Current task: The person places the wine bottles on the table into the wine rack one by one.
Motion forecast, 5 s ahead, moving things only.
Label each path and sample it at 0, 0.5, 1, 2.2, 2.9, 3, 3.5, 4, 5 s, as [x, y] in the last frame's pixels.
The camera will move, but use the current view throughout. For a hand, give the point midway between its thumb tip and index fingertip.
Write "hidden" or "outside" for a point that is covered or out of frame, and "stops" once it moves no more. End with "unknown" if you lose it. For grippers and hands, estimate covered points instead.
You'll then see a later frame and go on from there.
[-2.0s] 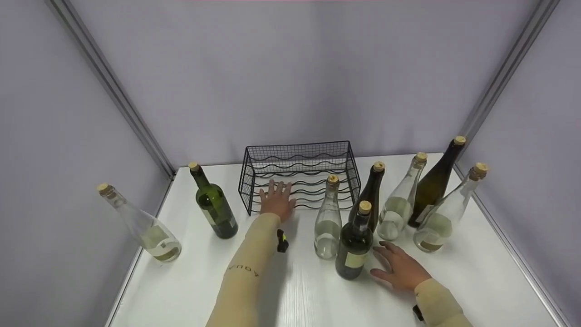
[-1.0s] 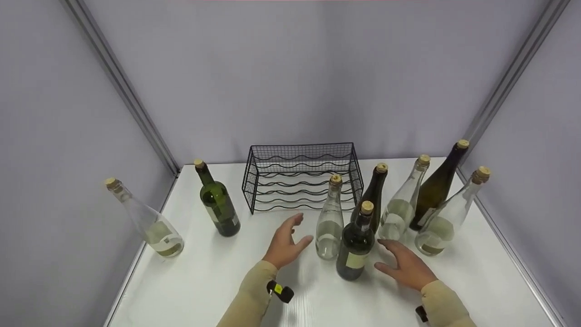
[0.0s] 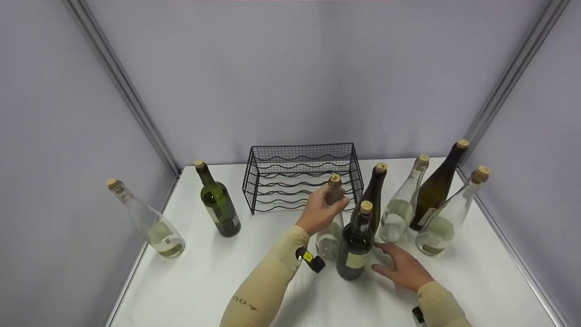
clear glass wine bottle: [330, 223] [322, 226] [298, 239] [276, 237] [272, 231] [272, 231] [268, 233] [267, 251] [272, 244]
left hand: [347, 196] [335, 202] [309, 207] [276, 199] [260, 194] [253, 188] [259, 202] [261, 252] [252, 251]
right hand: [373, 255] [373, 256] [375, 260] [282, 228] [274, 238] [275, 241] [280, 246] [283, 252] [282, 234]

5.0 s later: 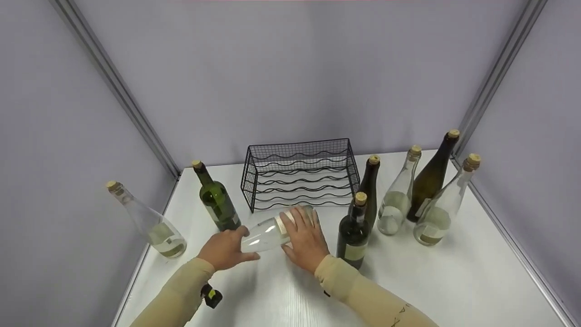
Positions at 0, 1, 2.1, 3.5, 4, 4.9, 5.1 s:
clear glass wine bottle: [268, 233] [262, 182] [254, 182] stops
left hand: [252, 247] [265, 198] [259, 189] [257, 190] [254, 197] [256, 218] [257, 218]
right hand: [281, 229] [286, 205] [303, 198] stops

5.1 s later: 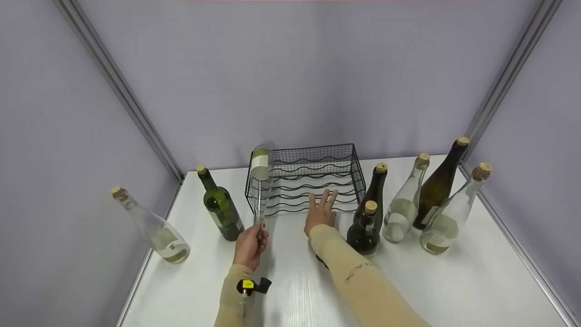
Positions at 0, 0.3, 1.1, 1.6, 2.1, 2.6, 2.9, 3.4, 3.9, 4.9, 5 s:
dark green wine bottle with cream label: [362, 239] [362, 239] [362, 239] [362, 239] [362, 239] [362, 239] [362, 239] [362, 239] [361, 244] [342, 242] [338, 241]
left hand: [261, 225] [261, 224] [258, 226] [259, 227] [260, 229] [270, 239] [279, 252] [282, 258] [282, 259] [292, 254] [294, 253]

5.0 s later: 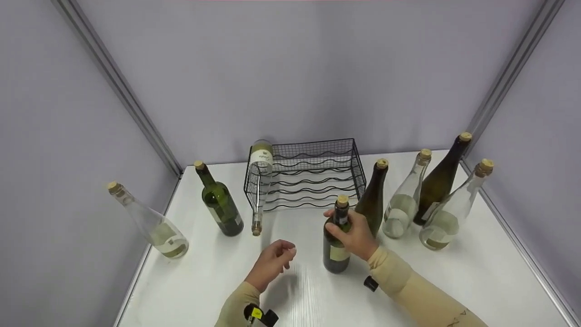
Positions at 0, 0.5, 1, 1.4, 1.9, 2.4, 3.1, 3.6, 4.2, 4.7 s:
dark green wine bottle with cream label: [338, 237] [330, 237] [331, 236] [330, 234] [331, 234] [328, 235] [315, 257] [305, 280] [300, 270] [294, 253]
left hand: [293, 249] [298, 247] [293, 253] [294, 255] [295, 257] [302, 254] [292, 246] [290, 288] [285, 278] [280, 266]
right hand: [326, 220] [325, 222] [326, 244] [324, 245] [325, 245] [324, 246] [324, 261] [321, 270] [312, 259] [305, 231]

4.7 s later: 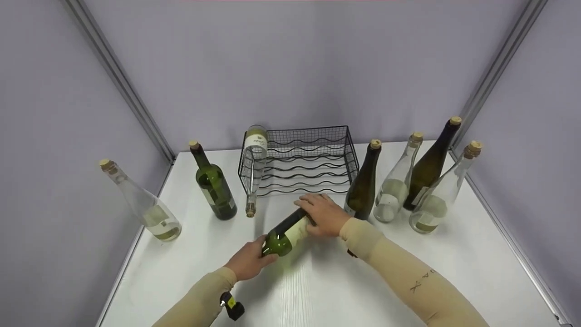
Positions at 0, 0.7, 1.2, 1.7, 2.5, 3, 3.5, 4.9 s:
dark green wine bottle with cream label: [287, 233] [285, 216] [274, 203] [266, 193] [263, 185] [264, 181] stops
left hand: [273, 246] [273, 234] [270, 222] [266, 215] [259, 205] [260, 200] [257, 214] [258, 221]
right hand: [298, 213] [305, 181] [304, 185] stops

